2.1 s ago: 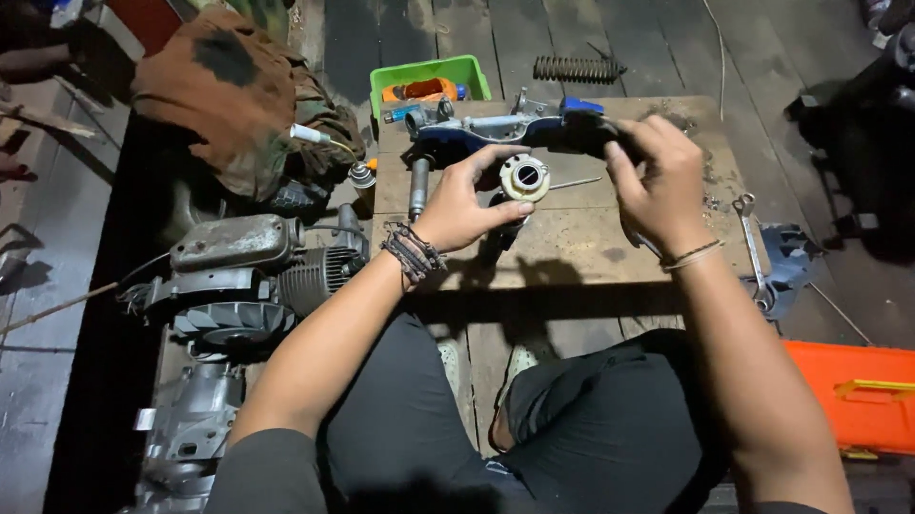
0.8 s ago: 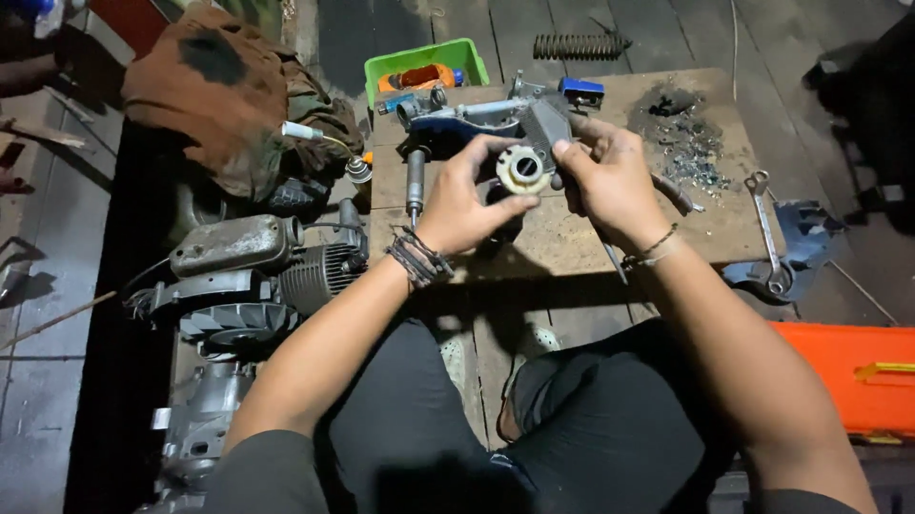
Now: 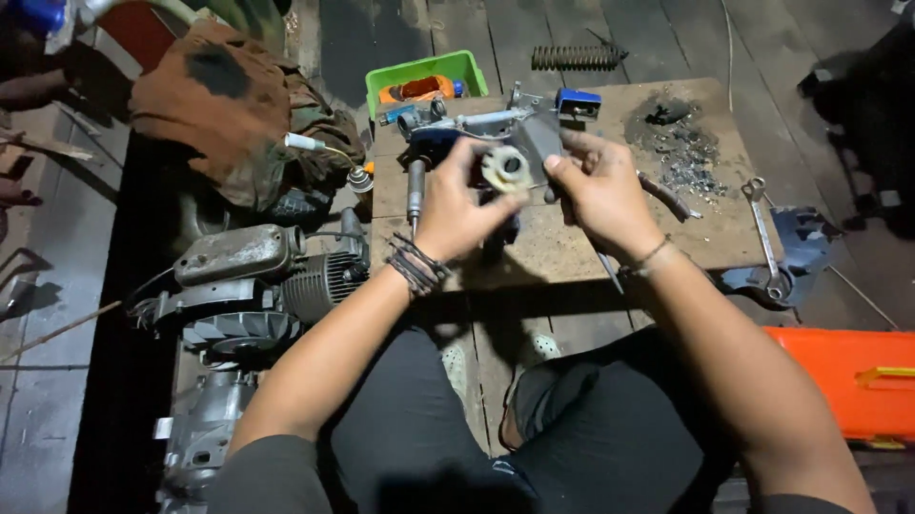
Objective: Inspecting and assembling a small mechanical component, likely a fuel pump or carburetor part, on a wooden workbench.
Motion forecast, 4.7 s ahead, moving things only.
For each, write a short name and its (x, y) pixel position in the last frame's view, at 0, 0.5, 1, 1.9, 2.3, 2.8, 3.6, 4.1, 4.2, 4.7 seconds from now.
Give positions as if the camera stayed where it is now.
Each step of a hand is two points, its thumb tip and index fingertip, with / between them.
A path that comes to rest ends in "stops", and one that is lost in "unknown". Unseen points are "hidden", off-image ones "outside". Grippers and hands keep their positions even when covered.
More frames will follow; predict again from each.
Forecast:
metal tube with cream plastic pulley ring: (506, 168) (471, 155) (514, 176) (503, 167) (507, 171) (499, 165) (495, 164) (495, 163) (506, 170) (502, 168)
left hand: (528, 196)/(499, 147) (499, 177)/(458, 141) (534, 204)/(514, 147) (526, 192)/(504, 149) (529, 197)/(506, 152) (521, 188)/(498, 144) (517, 186)/(494, 139) (518, 185)/(493, 139) (529, 195)/(506, 148) (529, 192)/(504, 144)

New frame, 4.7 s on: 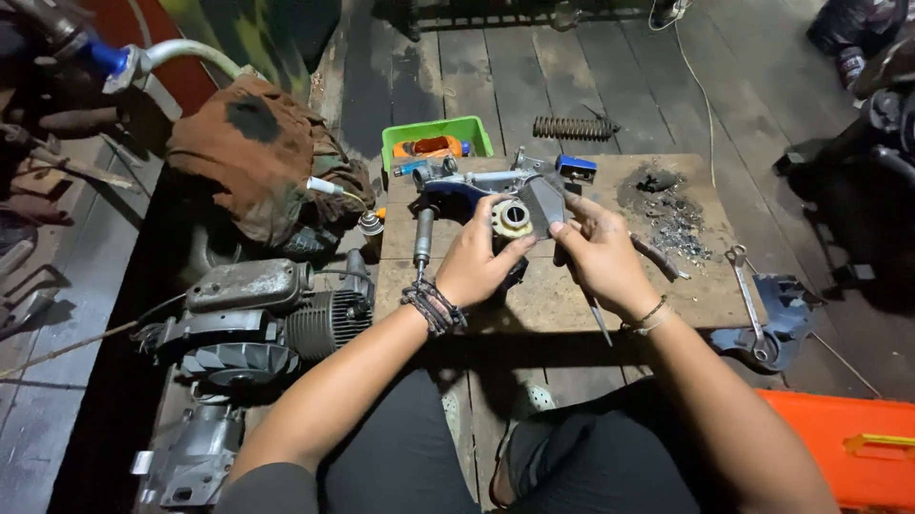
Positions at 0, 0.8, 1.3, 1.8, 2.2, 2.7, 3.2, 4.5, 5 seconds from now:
metal tube with cream plastic pulley ring: (510, 220) (506, 213) (493, 209) (508, 213) (509, 217) (526, 232) (515, 223) stops
left hand: (533, 243)/(513, 199) (529, 235)/(506, 197) (515, 226)/(493, 190) (523, 237)/(511, 196) (528, 241)/(508, 200) (542, 259)/(522, 213) (527, 247)/(519, 199) stops

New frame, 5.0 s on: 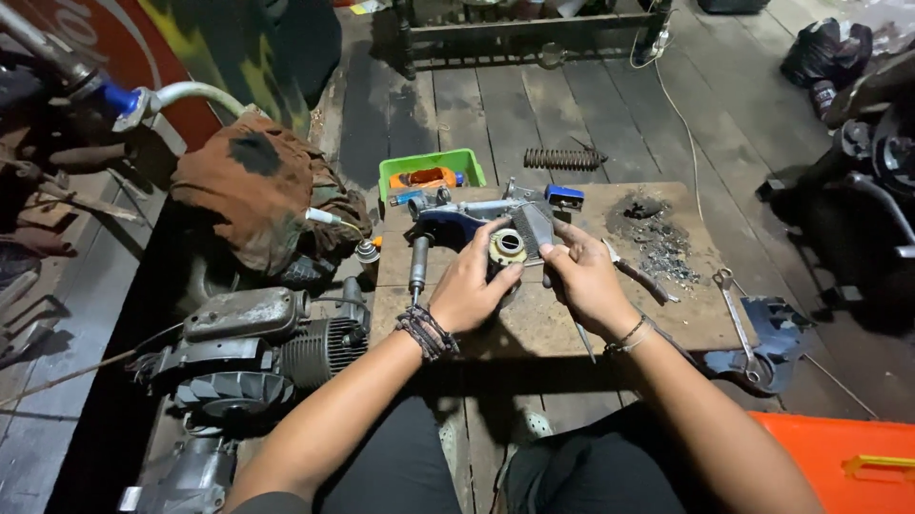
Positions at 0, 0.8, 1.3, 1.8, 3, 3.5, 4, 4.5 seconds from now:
metal tube with cream plastic pulley ring: (508, 247) (481, 227) (486, 235) (508, 253) (492, 241) (495, 238) (521, 263) (528, 270)
left hand: (523, 269)/(509, 224) (504, 242)/(476, 211) (504, 251)/(485, 217) (525, 275)/(510, 234) (512, 264)/(489, 227) (511, 260)/(498, 221) (539, 292)/(521, 245) (546, 293)/(530, 245)
right hand: (550, 247)/(553, 226) (534, 257)/(535, 231) (538, 257)/(539, 232) (548, 251)/(552, 226) (542, 259)/(543, 230) (547, 257)/(549, 229) (556, 253)/(559, 227) (555, 248)/(560, 222)

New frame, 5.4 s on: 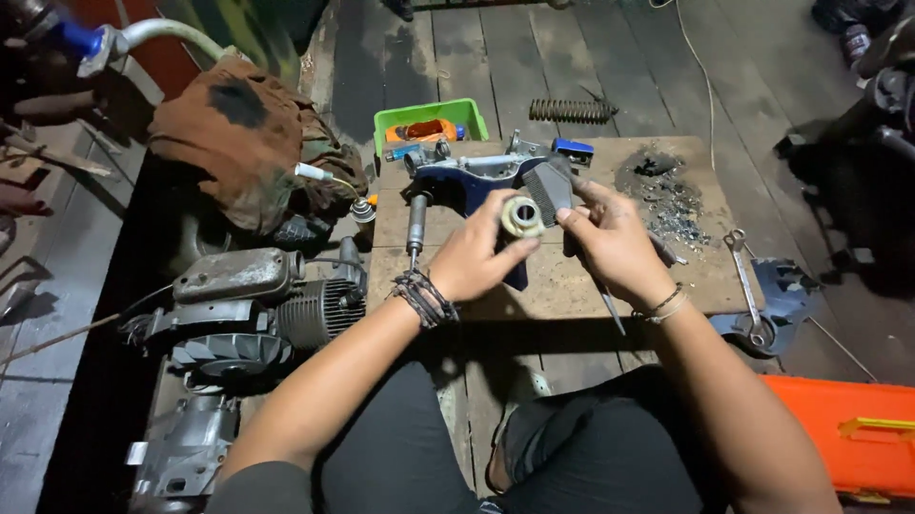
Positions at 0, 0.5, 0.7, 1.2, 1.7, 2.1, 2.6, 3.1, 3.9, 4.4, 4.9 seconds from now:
metal tube with cream plastic pulley ring: (522, 217) (530, 227) (504, 204) (507, 208) (505, 208) (516, 214) (499, 206) (511, 218) (524, 227) (521, 224) (535, 240)
gray brush-like tool with pointed handle: (555, 198) (555, 200) (548, 203) (548, 204) (549, 205) (552, 202) (546, 209) (553, 218) (554, 208) (559, 213) (556, 204)
left hand: (537, 244)/(525, 199) (539, 253)/(531, 202) (521, 228)/(505, 186) (528, 236)/(510, 190) (525, 232)/(505, 188) (533, 241)/(517, 192) (519, 229)/(498, 187) (528, 247)/(516, 200) (539, 259)/(526, 206) (535, 256)/(526, 205) (545, 274)/(537, 222)
right hand: (562, 212)/(566, 179) (562, 214)/(568, 181) (556, 220)/(557, 185) (553, 219)/(555, 185) (555, 221)/(556, 188) (558, 222)/(561, 187) (556, 230)/(553, 184) (569, 244)/(558, 194) (571, 231)/(560, 184) (560, 235)/(559, 214) (561, 224)/(562, 198)

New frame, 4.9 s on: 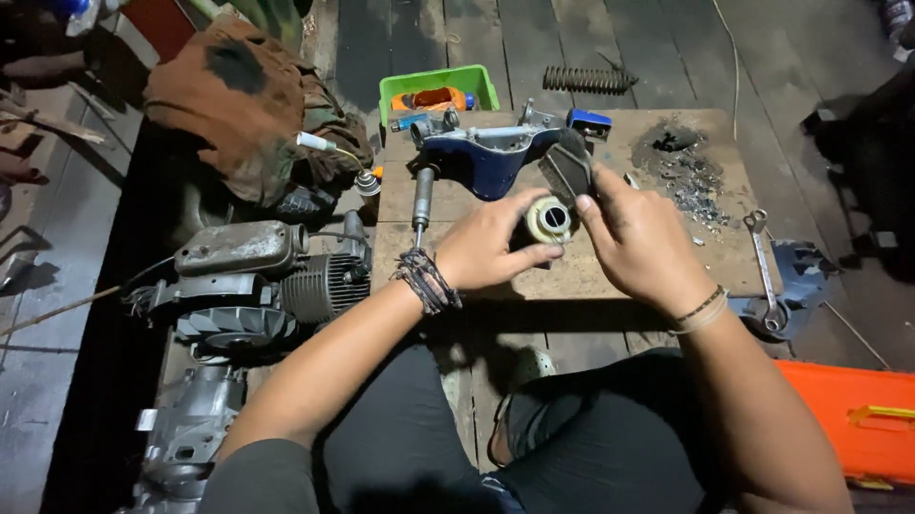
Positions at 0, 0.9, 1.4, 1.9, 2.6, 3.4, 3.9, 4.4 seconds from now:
metal tube with cream plastic pulley ring: (549, 220) (512, 188) (529, 211) (549, 207) (555, 214) (539, 192) (557, 205) (513, 180)
gray brush-like tool with pointed handle: (573, 181) (576, 201) (569, 200) (578, 174) (580, 178) (569, 174) (613, 150) (570, 178)
left hand: (558, 256)/(552, 200) (523, 220)/(521, 171) (535, 246)/(541, 192) (560, 246)/(543, 184) (564, 245)/(552, 197) (550, 218)/(535, 170) (561, 231)/(558, 178) (517, 197)/(513, 145)
right hand: (579, 203)/(580, 175) (589, 224)/(584, 204) (576, 225)/(573, 195) (579, 200)/(577, 169) (588, 205)/(585, 188) (576, 202)/(577, 166) (614, 158)/(606, 143) (571, 209)/(566, 173)

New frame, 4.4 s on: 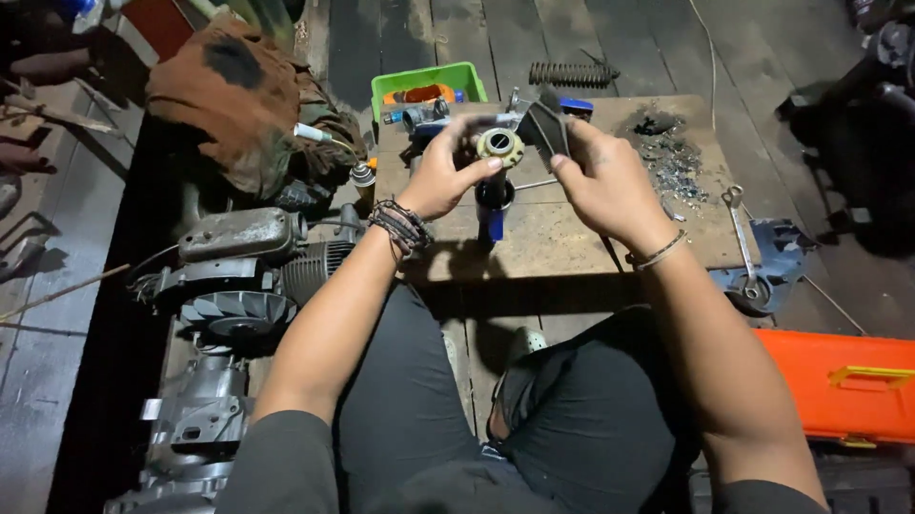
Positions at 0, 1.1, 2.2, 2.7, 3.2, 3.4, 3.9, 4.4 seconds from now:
metal tube with cream plastic pulley ring: (499, 147) (527, 169) (526, 160) (509, 147) (513, 158) stops
gray brush-like tool with pointed handle: (550, 140) (561, 152) (548, 135) (550, 153) (548, 148) (557, 153) (569, 131) (565, 135)
left hand: (503, 162)/(498, 115) (526, 188)/(522, 144) (537, 184)/(507, 142) (522, 166)/(493, 133) (524, 184)/(493, 144) (524, 182)/(492, 142) (514, 178)/(494, 136) (505, 176)/(506, 130)
right hand: (552, 167)/(547, 137) (577, 178)/(570, 142) (558, 171)/(554, 128) (557, 184)/(555, 153) (547, 173)/(539, 153) (564, 171)/(553, 164) (562, 155)/(566, 142) (581, 148)/(573, 135)

